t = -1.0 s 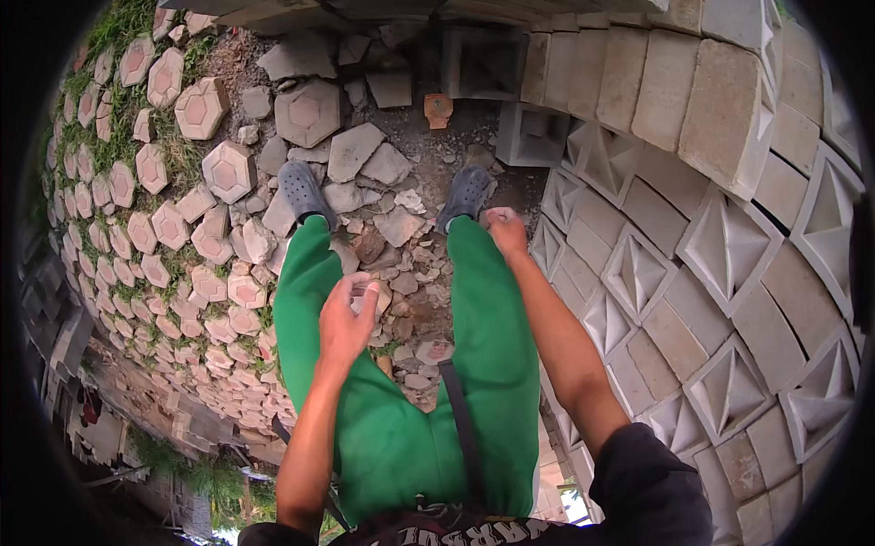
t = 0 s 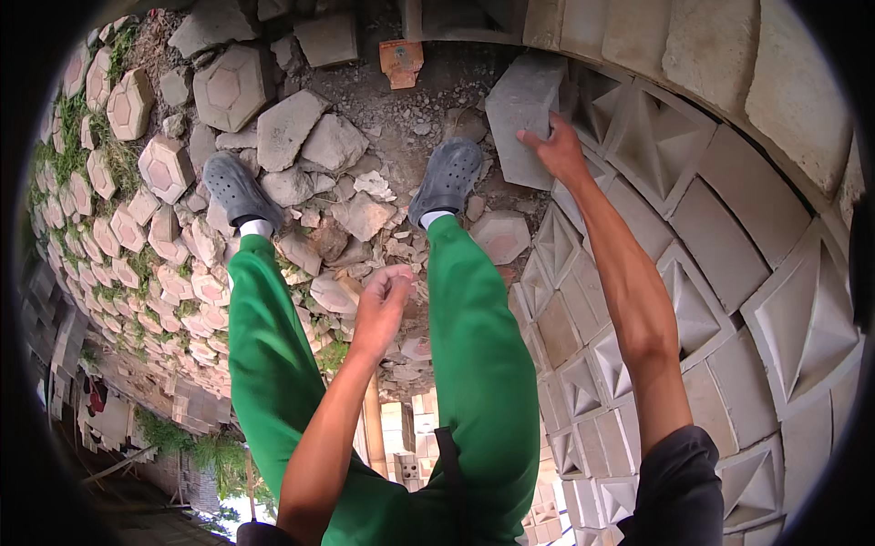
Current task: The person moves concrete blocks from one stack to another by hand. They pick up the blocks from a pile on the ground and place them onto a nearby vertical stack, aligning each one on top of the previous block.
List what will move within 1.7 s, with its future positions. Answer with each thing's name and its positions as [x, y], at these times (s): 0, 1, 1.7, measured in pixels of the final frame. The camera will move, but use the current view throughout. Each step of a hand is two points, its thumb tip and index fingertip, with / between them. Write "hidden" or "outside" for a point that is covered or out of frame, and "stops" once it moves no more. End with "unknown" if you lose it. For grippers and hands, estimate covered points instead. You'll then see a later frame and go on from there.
square gray concrete ventilation block: [526, 117] [177, 518] hidden
left hand: [402, 275]/[406, 270] [186, 442]/[210, 417] [115, 464]/[106, 436]
right hand: [521, 134]/[533, 118] outside unknown

